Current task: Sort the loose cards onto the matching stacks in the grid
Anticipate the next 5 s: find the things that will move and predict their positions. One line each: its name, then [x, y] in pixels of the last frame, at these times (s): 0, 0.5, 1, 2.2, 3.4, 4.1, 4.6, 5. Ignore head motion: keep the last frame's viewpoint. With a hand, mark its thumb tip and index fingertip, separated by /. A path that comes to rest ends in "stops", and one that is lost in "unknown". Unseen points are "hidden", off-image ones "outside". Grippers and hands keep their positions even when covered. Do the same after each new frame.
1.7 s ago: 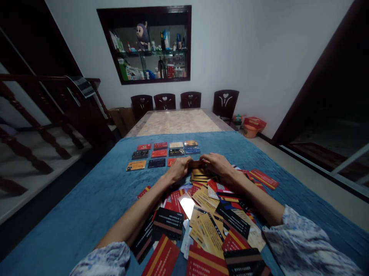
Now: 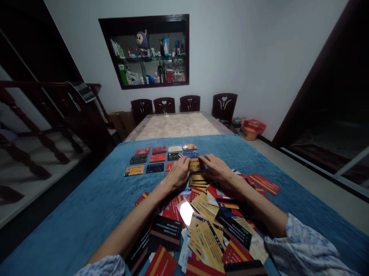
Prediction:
gold card: [195, 164] [194, 157] [193, 145] stops
left hand: [188, 171]/[192, 163] [188, 165]/[190, 159] [185, 154]/[187, 150] [184, 151]/[187, 148] [187, 150]/[191, 146] [197, 164]/[204, 162] [209, 172]/[214, 173] [211, 174]/[215, 174]
right hand: [204, 168]/[198, 159] [202, 164]/[199, 157] [199, 151]/[197, 148] [196, 150]/[194, 148] [202, 146]/[197, 143] [215, 155]/[210, 156] [224, 166]/[219, 167] [224, 173]/[218, 169]

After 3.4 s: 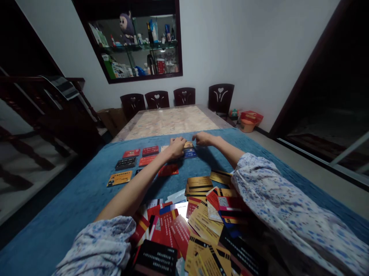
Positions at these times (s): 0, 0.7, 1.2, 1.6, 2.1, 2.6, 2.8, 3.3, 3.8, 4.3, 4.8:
gold card: [220, 178] [220, 178] [220, 178] [219, 175] [218, 175] [212, 171] [209, 171] [206, 169] [206, 167] [206, 162] [210, 163]
left hand: [181, 151]/[186, 145] [194, 167]/[202, 164] [208, 177]/[213, 177] [211, 179]/[215, 178] [212, 179]/[217, 174] [210, 178]/[211, 171] [202, 175]/[205, 169] [195, 170]/[200, 170] [194, 167]/[199, 170] [196, 167]/[202, 170] [195, 161]/[206, 159]
right hand: [199, 144]/[193, 141] [214, 155]/[209, 156] [225, 169]/[219, 170] [225, 176]/[218, 171] [223, 176]/[216, 172] [216, 176]/[212, 171] [216, 179]/[211, 171] [217, 167]/[212, 169] [218, 170]/[216, 170] [214, 161]/[212, 160] [213, 159]/[208, 157]

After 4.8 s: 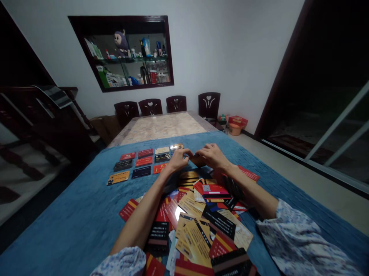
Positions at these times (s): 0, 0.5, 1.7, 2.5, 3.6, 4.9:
gold card: [197, 159] [194, 160] [192, 161] [187, 153] [177, 145] [177, 146]
left hand: [185, 158]/[194, 157] [184, 158]/[190, 156] [185, 167]/[188, 158] [180, 160]/[182, 158] [172, 150]/[173, 149] [172, 152]/[174, 150]
right hand: [200, 156]/[195, 155] [200, 161]/[196, 158] [200, 167]/[195, 156] [195, 158]/[193, 155] [184, 149]/[180, 146] [184, 150]/[180, 149]

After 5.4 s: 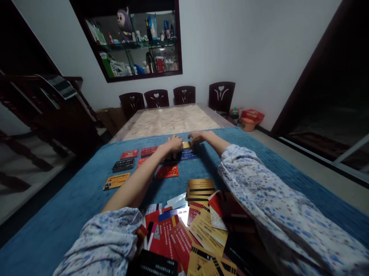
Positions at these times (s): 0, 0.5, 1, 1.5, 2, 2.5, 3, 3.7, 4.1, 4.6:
black card with white text: hidden hidden [266, 207] [266, 207] [266, 207] [263, 208] [257, 198] [252, 194] [251, 188] [248, 184]
left hand: [180, 147]/[183, 144] [185, 157]/[193, 149] [206, 179]/[215, 168] [242, 212]/[248, 198] [253, 210]/[272, 211] [248, 207]/[253, 196] [235, 198]/[242, 195] [230, 193]/[241, 190] [232, 186]/[238, 186] [231, 184]/[237, 172]
right hand: [195, 144]/[189, 142] [209, 144]/[203, 144] [232, 162]/[224, 163] [256, 182]/[248, 182] [265, 188]/[257, 187] [263, 192]/[257, 192] [259, 206]/[251, 191] [263, 190]/[254, 190] [260, 184]/[252, 180] [261, 188]/[247, 174]

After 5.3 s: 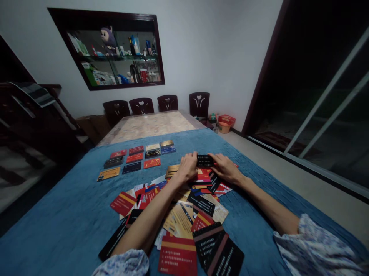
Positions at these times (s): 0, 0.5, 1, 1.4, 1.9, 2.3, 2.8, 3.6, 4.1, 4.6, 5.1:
black card with white text: [205, 160] [203, 163] [196, 164] [182, 165] [161, 168] [148, 168] [134, 167] [112, 163] [110, 163] stops
left hand: [194, 166]/[197, 158] [194, 168]/[196, 160] [188, 168]/[190, 162] [176, 169]/[178, 164] [155, 174]/[158, 168] [144, 176]/[146, 170] [129, 175]/[133, 170] [108, 170]/[114, 165] [107, 171]/[113, 168] [107, 172]/[114, 168] [106, 171]/[113, 164]
right hand: [212, 166]/[206, 155] [209, 167]/[205, 157] [202, 167]/[198, 158] [191, 168]/[188, 159] [172, 171]/[169, 162] [161, 173]/[158, 164] [147, 172]/[145, 164] [123, 166]/[124, 159] [124, 166]/[123, 164] stops

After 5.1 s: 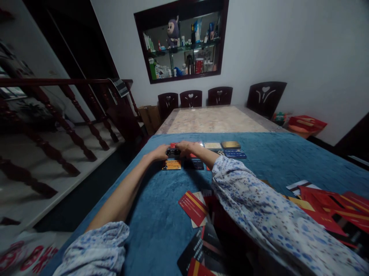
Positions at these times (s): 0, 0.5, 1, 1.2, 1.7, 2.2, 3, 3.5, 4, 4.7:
red card with gold stripe: [193, 208] [193, 208] [193, 208] [193, 208] [196, 208] [192, 199] [189, 186] [191, 181] [193, 186] [189, 185]
left hand: [166, 157]/[171, 151] [168, 165]/[175, 161] [177, 187]/[188, 184] [181, 195]/[191, 192] [187, 211]/[195, 198] [188, 201]/[191, 197] [177, 186]/[186, 181] [181, 186]/[184, 185] [181, 186]/[184, 179] [176, 184]/[182, 181]
right hand: [182, 157]/[177, 152] [189, 158]/[185, 154] [200, 180]/[193, 175] [202, 191]/[195, 185] [198, 197]/[196, 197] [196, 207]/[195, 197] [201, 186]/[199, 186] [198, 182]/[197, 182] [196, 180]/[192, 180] [201, 180]/[193, 178]

